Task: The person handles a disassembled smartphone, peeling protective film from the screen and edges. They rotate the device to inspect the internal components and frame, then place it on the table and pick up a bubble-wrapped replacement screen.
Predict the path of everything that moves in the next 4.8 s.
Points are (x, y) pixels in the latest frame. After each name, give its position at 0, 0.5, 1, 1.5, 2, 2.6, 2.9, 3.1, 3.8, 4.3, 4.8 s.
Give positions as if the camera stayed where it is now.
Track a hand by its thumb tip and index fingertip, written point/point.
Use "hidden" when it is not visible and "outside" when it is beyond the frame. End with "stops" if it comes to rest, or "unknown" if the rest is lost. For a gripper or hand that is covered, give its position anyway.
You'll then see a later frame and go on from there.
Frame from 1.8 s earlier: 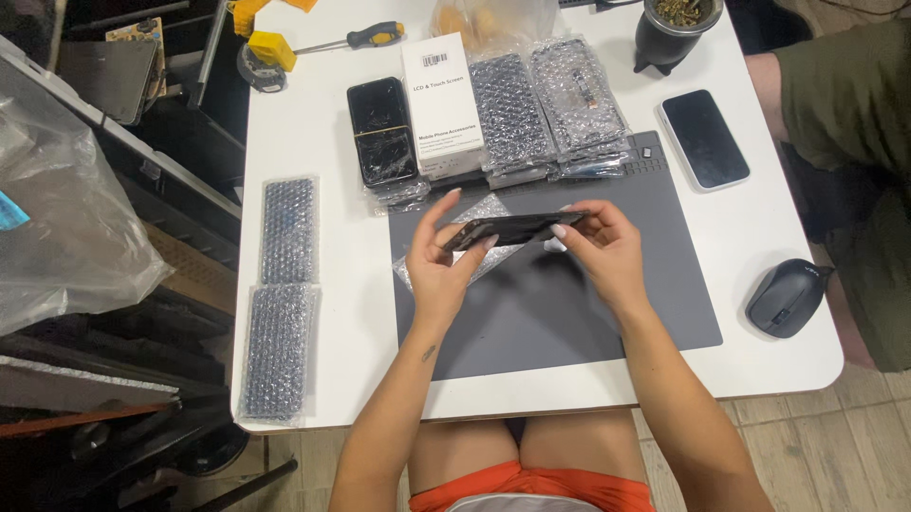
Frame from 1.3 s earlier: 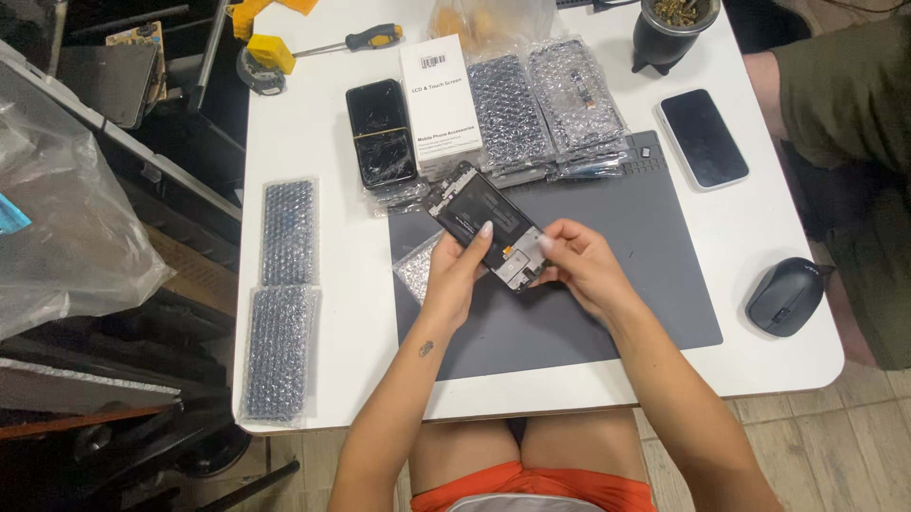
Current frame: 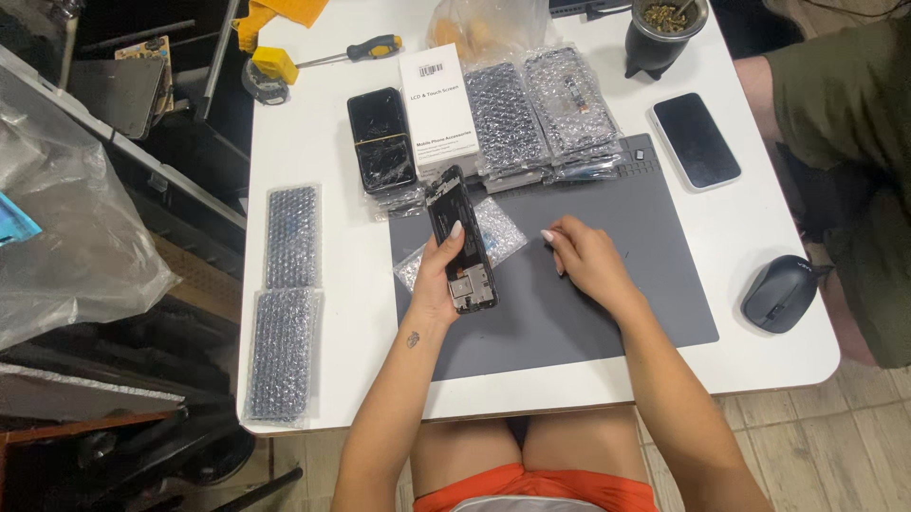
black disassembled smartphone screen frame: (461, 239) (462, 226) (471, 219) (462, 204) (460, 210) (461, 211) (464, 211) (462, 211) (454, 207) (459, 212) (477, 223)
small round metal pry pick: (549, 240) (536, 233) (584, 237) (536, 222) (541, 249) (533, 262) (533, 263) (531, 260) (532, 260) (534, 284) (537, 263)
left hand: (465, 223)/(465, 230) (486, 230)/(467, 205) (498, 214)/(483, 183) (477, 187)/(471, 189) (479, 195)/(474, 192) (483, 198)/(474, 195) (484, 200)/(476, 194) (484, 199)/(477, 194) (479, 194)/(467, 184) (483, 204)/(470, 191) (500, 212)/(493, 198)
right hand: (549, 234)/(547, 239) (538, 221)/(536, 238) (571, 234)/(553, 260) (529, 226)/(537, 265) (525, 260)/(547, 264) (517, 262)/(534, 308) (518, 263)/(541, 307) (516, 259)/(535, 307) (519, 254)/(538, 301) (516, 278)/(546, 303) (522, 260)/(541, 313)

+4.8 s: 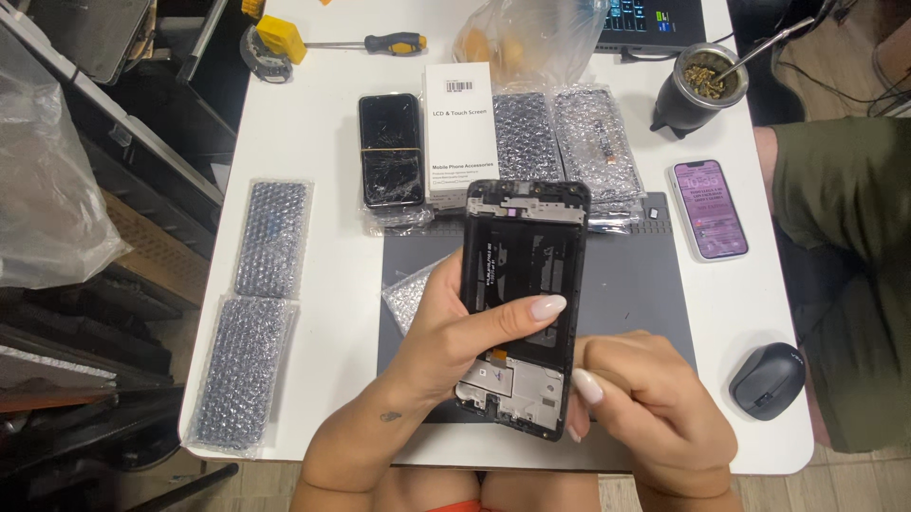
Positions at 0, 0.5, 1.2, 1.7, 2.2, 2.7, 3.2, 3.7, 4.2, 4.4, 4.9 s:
black disassembled smartphone screen frame: (521, 307) (505, 311) (511, 311) (506, 304) (506, 306) (495, 302) (484, 290) (471, 270) (466, 274) (465, 274) (459, 267)
small round metal pry pick: (588, 373) (587, 393) (583, 367) (578, 365) (578, 375) (573, 382) (572, 395) (552, 393) (568, 383) (569, 388) (555, 375)
left hand: (552, 302)/(539, 276) (533, 304)/(517, 284) (542, 303)/(526, 285) (537, 301)/(514, 281) (537, 301)/(515, 283) (529, 297)/(507, 283) (515, 286)/(500, 251) (499, 264)/(485, 241) (490, 265)/(476, 242) (489, 268)/(477, 241) (482, 259)/(470, 249)
right hand: (575, 372)/(582, 429) (573, 399)/(613, 419) (580, 366)/(598, 412) (574, 367)/(577, 415) (570, 376)/(579, 415) (561, 379)/(569, 417) (552, 393)/(566, 414) (544, 392)/(536, 415) (554, 386)/(578, 413) (554, 391)/(581, 415) (556, 379)/(525, 388)

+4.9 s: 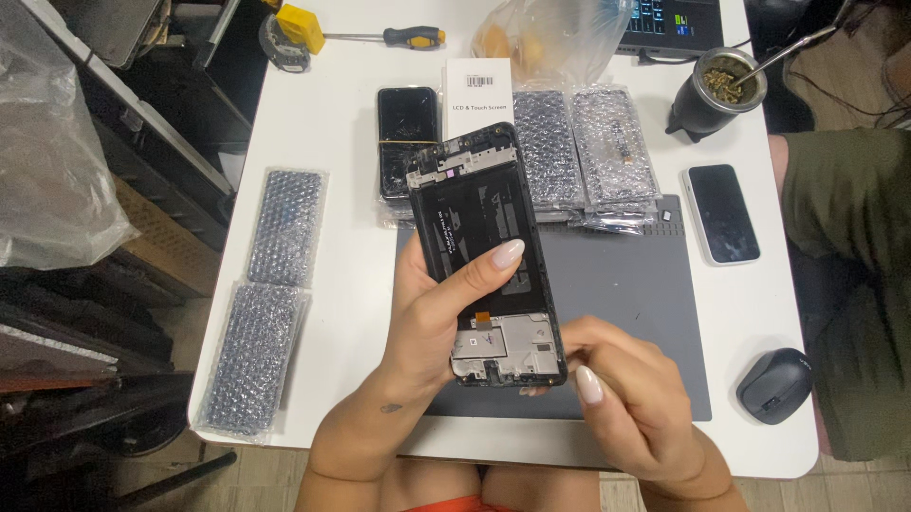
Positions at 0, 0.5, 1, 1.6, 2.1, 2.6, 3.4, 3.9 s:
small round metal pry pick: (582, 368) (570, 380) (587, 388) (588, 395) (588, 393) (588, 396) (588, 396) (590, 386)
left hand: (515, 249)/(501, 240) (501, 246)/(481, 216) (508, 252)/(497, 226) (505, 255)/(491, 234) (507, 255)/(489, 229) (509, 258)/(492, 227) (507, 259)/(490, 226) (512, 261)/(493, 241)
right hand: (586, 372)/(550, 381) (572, 384)/(541, 398) (601, 381)/(562, 390) (605, 386)/(561, 388) (603, 386)/(561, 383) (605, 392)/(557, 382) (605, 393)/(574, 398) (601, 380)/(577, 397)

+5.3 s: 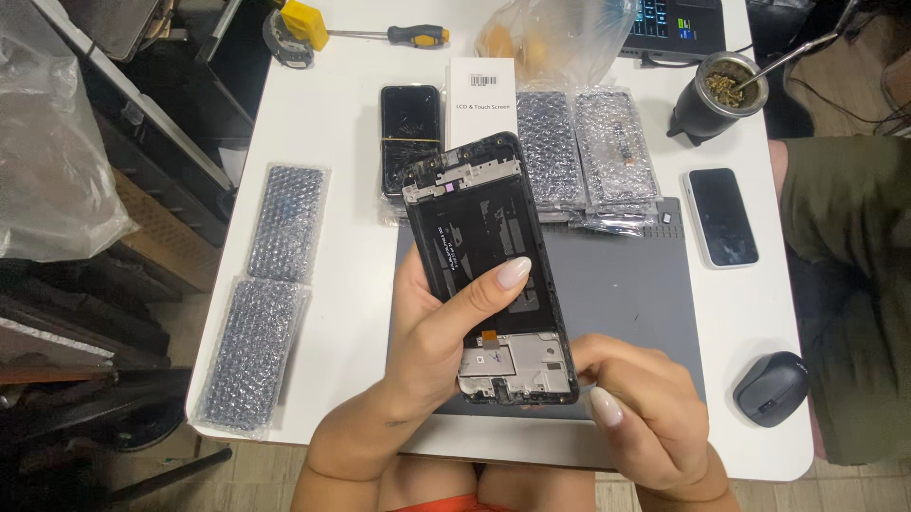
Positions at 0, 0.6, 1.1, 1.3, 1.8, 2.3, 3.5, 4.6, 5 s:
black disassembled smartphone screen frame: (494, 272) (493, 271) (499, 271) (497, 275) (501, 279) (514, 285) (512, 280) (526, 300) (532, 310)
small round metal pry pick: (592, 398) (589, 400) (587, 394) (588, 392) (596, 403) (596, 390) (589, 374) (601, 398) (605, 408)
left hand: (517, 267)/(502, 228) (517, 267)/(501, 226) (524, 267)/(509, 232) (523, 271)/(507, 229) (528, 274)/(510, 243) (546, 282)/(524, 258) (547, 279)/(528, 243) (563, 298)/(543, 264) (570, 305)/(549, 278)
right hand: (602, 394)/(576, 407) (598, 398)/(592, 413) (591, 392)/(597, 406) (594, 395)/(598, 414) (597, 400)/(606, 417) (596, 386)/(568, 417) (593, 373)/(613, 401) (600, 391)/(593, 442) (604, 404)/(596, 445)

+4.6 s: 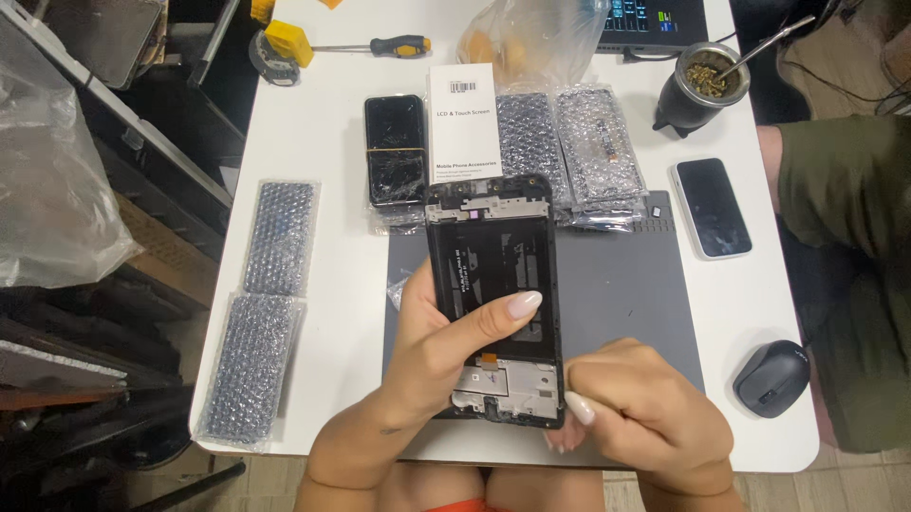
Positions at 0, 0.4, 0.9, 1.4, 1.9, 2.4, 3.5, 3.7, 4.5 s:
black disassembled smartphone screen frame: (497, 302) (502, 311) (515, 316) (532, 330) (541, 336) (530, 326) (552, 345) (550, 340) (565, 350)
small round metal pry pick: (574, 395) (577, 405) (586, 369) (600, 364) (607, 372) (600, 366) (625, 364) (620, 368) (627, 386)
left hand: (530, 299)/(513, 265) (537, 305)/(518, 279) (550, 318)/(533, 301) (564, 332)/(548, 323) (570, 338)/(563, 312) (563, 325)/(551, 308) (589, 345)/(583, 327) (586, 338)/(577, 317) (596, 355)/(595, 325)
right hand: (570, 389)/(570, 439) (573, 401)/(572, 442) (585, 369)/(584, 414) (600, 357)/(611, 409) (611, 368)/(622, 415) (607, 356)/(619, 396) (634, 355)/(648, 402) (624, 367)/(650, 409) (635, 383)/(659, 423)

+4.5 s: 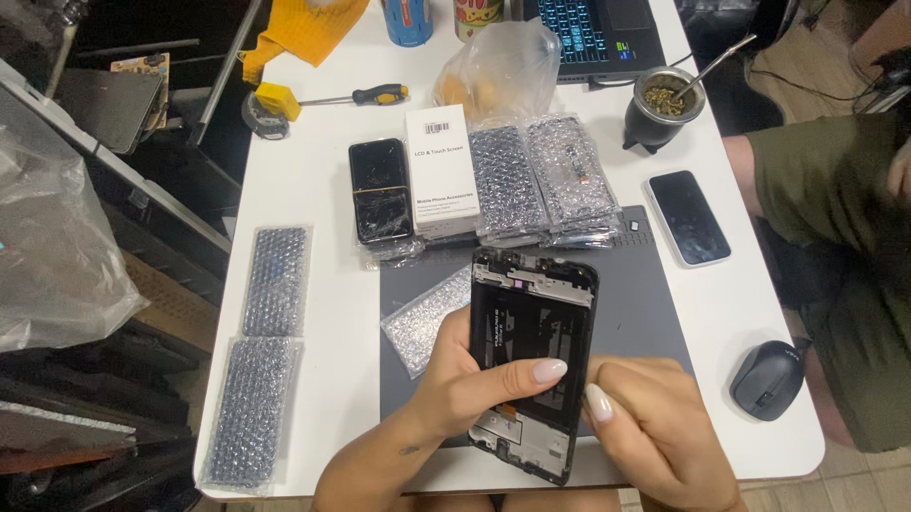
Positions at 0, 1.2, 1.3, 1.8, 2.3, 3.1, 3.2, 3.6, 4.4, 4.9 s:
black disassembled smartphone screen frame: (530, 364) (579, 395) (568, 381) (549, 391) (554, 393) (551, 399) (551, 400) (522, 378) (540, 404) (506, 391)
small round metal pry pick: (589, 394) (679, 340) (649, 359) (616, 409) (624, 409) (625, 413) (632, 391) (592, 386) (812, 433) (713, 422)
left hand: (556, 366)/(556, 338) (603, 406)/(614, 367) (592, 396)/(602, 369) (568, 407)/(593, 364) (578, 411)/(589, 390) (579, 415)/(585, 398) (583, 415)/(588, 381) (559, 387)/(561, 356) (559, 438)/(581, 385) (525, 408)/(532, 366)
right hand: (594, 389)/(624, 427) (688, 326)/(663, 386) (656, 347)/(654, 411) (623, 402)/(628, 449) (635, 406)/(622, 448) (639, 408)/(633, 436) (646, 384)/(664, 427) (601, 379)/(633, 410) (842, 435)/(755, 443) (658, 488)/(629, 475)

